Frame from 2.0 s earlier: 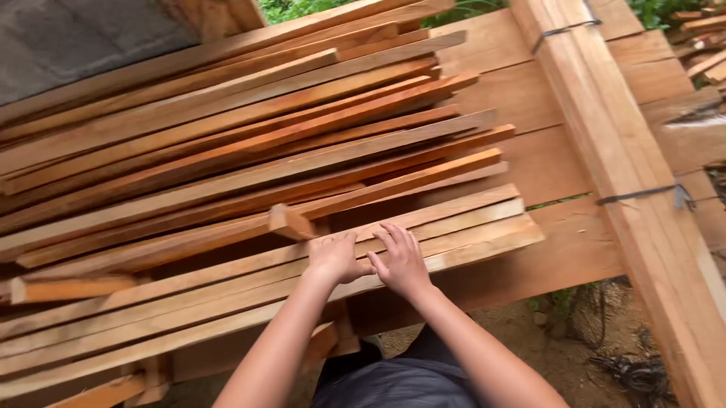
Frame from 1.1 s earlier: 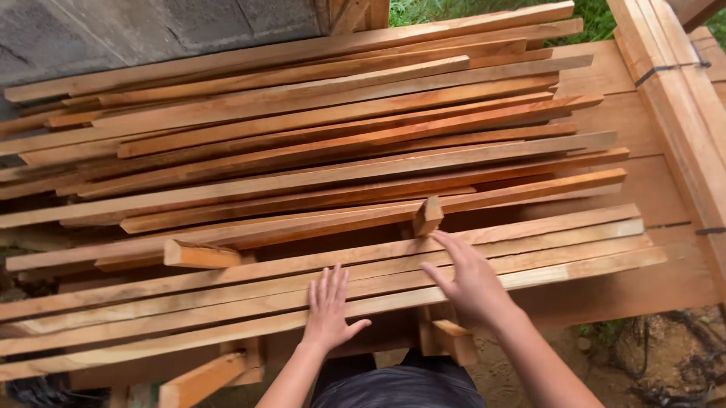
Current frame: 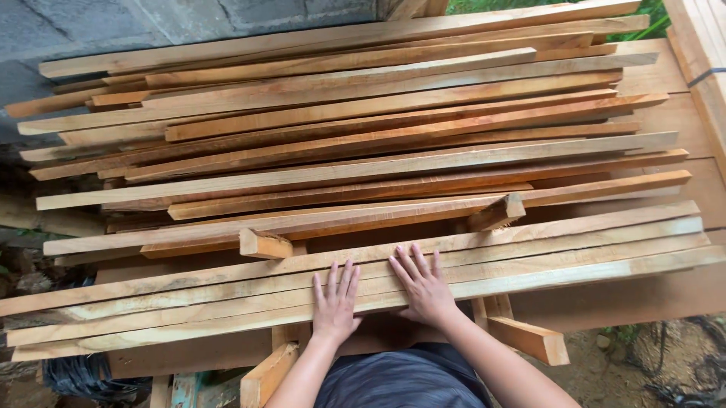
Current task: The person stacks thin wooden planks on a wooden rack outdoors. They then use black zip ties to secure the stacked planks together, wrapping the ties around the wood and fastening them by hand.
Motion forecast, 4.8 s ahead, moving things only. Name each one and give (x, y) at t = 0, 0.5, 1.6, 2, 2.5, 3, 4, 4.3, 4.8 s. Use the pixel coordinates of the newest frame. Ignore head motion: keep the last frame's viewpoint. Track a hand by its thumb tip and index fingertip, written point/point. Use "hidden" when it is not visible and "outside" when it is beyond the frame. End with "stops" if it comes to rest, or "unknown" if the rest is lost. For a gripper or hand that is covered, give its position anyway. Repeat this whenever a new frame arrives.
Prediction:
stack of thin pale wooden planks: (365, 283) (378, 284) (333, 286) (306, 299) (287, 302) (274, 304) (343, 291) (382, 279) (397, 285)
left hand: (361, 318)/(355, 267) (354, 327)/(353, 324) (330, 332)/(345, 332) (253, 367)/(257, 362) (205, 329)/(219, 321) (219, 324)/(225, 321) (310, 392)/(309, 373) (331, 310)/(344, 316) (324, 302)/(328, 303)
right hand: (399, 314)/(393, 256) (354, 263)/(386, 261) (304, 295)/(289, 270) (231, 298)/(235, 262) (205, 295)/(227, 271) (175, 302)/(212, 275) (360, 313)/(356, 307) (450, 286)/(443, 305) (467, 288)/(444, 290)

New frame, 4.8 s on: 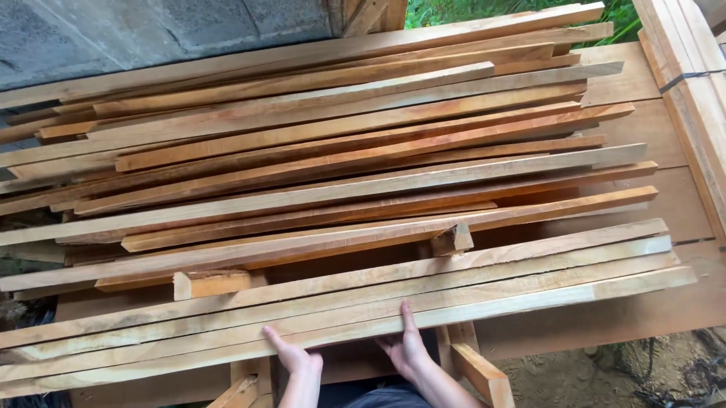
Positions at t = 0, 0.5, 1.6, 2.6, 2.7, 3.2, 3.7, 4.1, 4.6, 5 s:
stack of thin pale wooden planks: (340, 306) (331, 295) (294, 305) (305, 308) (304, 308) (323, 313) (326, 316) (326, 311) (315, 309) (312, 309)
left hand: (261, 331)/(274, 328) (256, 326)/(279, 321) (260, 338)/(289, 327) (268, 331)/(294, 321) (268, 329)/(292, 323) (323, 349)/(326, 358) (321, 347)/(314, 288) (330, 344)/(323, 291) (335, 340)/(327, 286) (271, 403)/(270, 395)
right hand: (408, 305)/(392, 305) (360, 329)/(360, 345) (288, 303)/(319, 276) (303, 299)/(331, 280) (304, 298)/(331, 278) (325, 311)/(338, 274) (350, 348)/(358, 283) (323, 288)/(348, 275) (329, 284)/(333, 260) (327, 324)/(342, 289)

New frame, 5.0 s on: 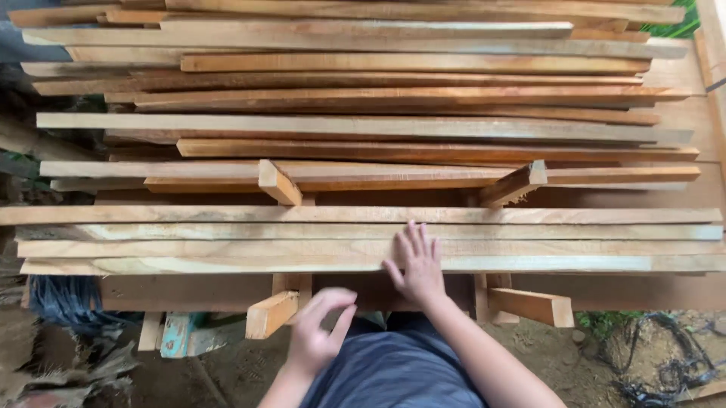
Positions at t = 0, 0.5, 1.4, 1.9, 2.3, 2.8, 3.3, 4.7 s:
stack of thin pale wooden planks: (380, 240) (330, 262) (252, 271) (244, 267) (344, 261) (403, 251) stops
left hand: (352, 311)/(353, 303) (204, 284)/(226, 278) (193, 272)/(215, 279) (145, 273)/(183, 270) (282, 358)/(282, 350) (417, 289)/(413, 226) (404, 283)/(410, 225) (406, 283)/(412, 226)
right hand: (384, 261)/(402, 230) (244, 261)/(241, 222) (156, 265)/(205, 245) (145, 261)/(189, 238) (307, 301)/(300, 295) (462, 289)/(451, 282) (465, 283)/(459, 274) (441, 286)/(439, 286)

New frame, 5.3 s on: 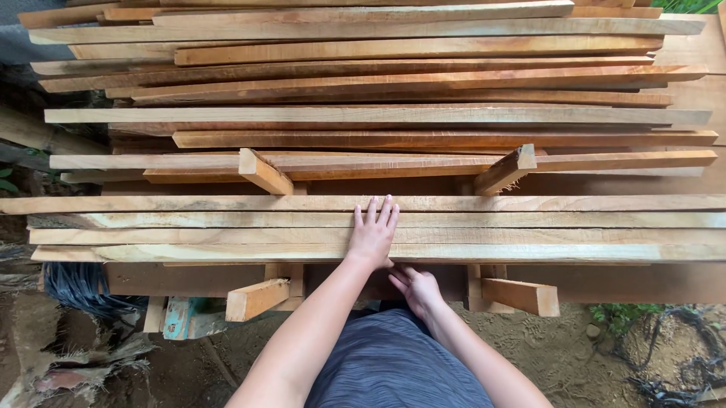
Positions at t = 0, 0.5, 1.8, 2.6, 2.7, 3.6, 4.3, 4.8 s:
stack of thin pale wooden planks: (380, 229) (381, 228) (374, 230) (373, 232) (375, 232) (380, 248) (375, 250) (371, 240)
left hand: (387, 267)/(394, 208) (389, 266)/(396, 207) (368, 265)/(387, 222) (327, 255)/(343, 256) (326, 246)/(346, 255) (373, 210)/(364, 226) (378, 218)/(368, 232) (373, 219)/(369, 228)
right hand: (402, 264)/(404, 265) (403, 264)/(404, 262) (406, 230)/(403, 257) (354, 217)/(386, 219) (354, 217)/(384, 218) (397, 215)/(422, 231) (394, 215)/(408, 226) (399, 220)/(408, 228)

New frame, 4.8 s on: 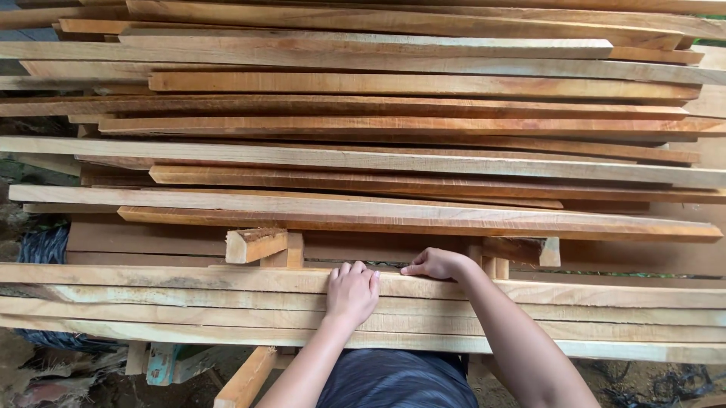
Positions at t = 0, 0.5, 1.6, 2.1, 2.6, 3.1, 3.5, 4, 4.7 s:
stack of thin pale wooden planks: (374, 308) (374, 308) (374, 310) (374, 310) (380, 308) (377, 311) (379, 309) (372, 302) (383, 295)
left hand: (376, 277)/(370, 282) (374, 278)/(369, 281) (377, 278)/(370, 282) (377, 277)/(371, 281) (376, 278)/(371, 277) (368, 263)/(357, 277) (370, 263)/(365, 271) (327, 347)/(337, 365) (326, 307)/(333, 301)
right hand: (403, 274)/(412, 278) (400, 273)/(411, 281) (388, 273)/(392, 274) (390, 272)/(401, 282) (386, 262)/(405, 273) (394, 267)/(405, 276) (392, 266)/(404, 274) (454, 334)/(443, 360) (475, 308)/(462, 303)

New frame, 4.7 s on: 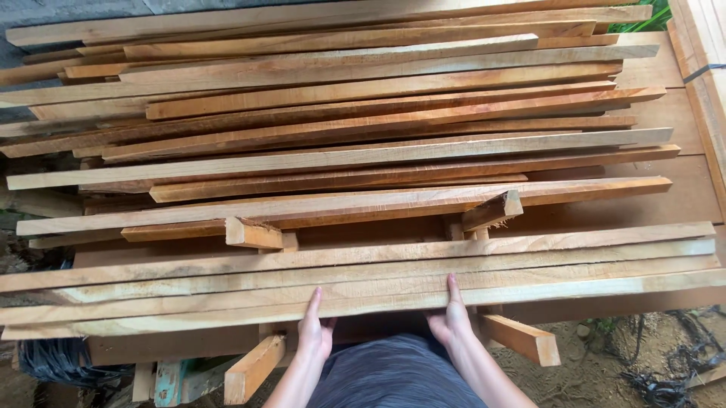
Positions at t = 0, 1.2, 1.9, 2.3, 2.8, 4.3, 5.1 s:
stack of thin pale wooden planks: (369, 278) (366, 273) (363, 274) (376, 269) (374, 267) (367, 260) (380, 265)
left hand: (316, 293)/(323, 290) (371, 308)/(355, 247) (373, 307)/(356, 247) (358, 305)/(359, 249) (358, 300)/(359, 244) (392, 287)/(398, 234) (385, 296)/(389, 301)
right hand: (451, 276)/(443, 280) (382, 311)/(393, 245) (376, 304)/(392, 243) (391, 310)/(388, 248) (393, 307)/(389, 244) (462, 290)/(459, 232) (430, 261)/(429, 242)

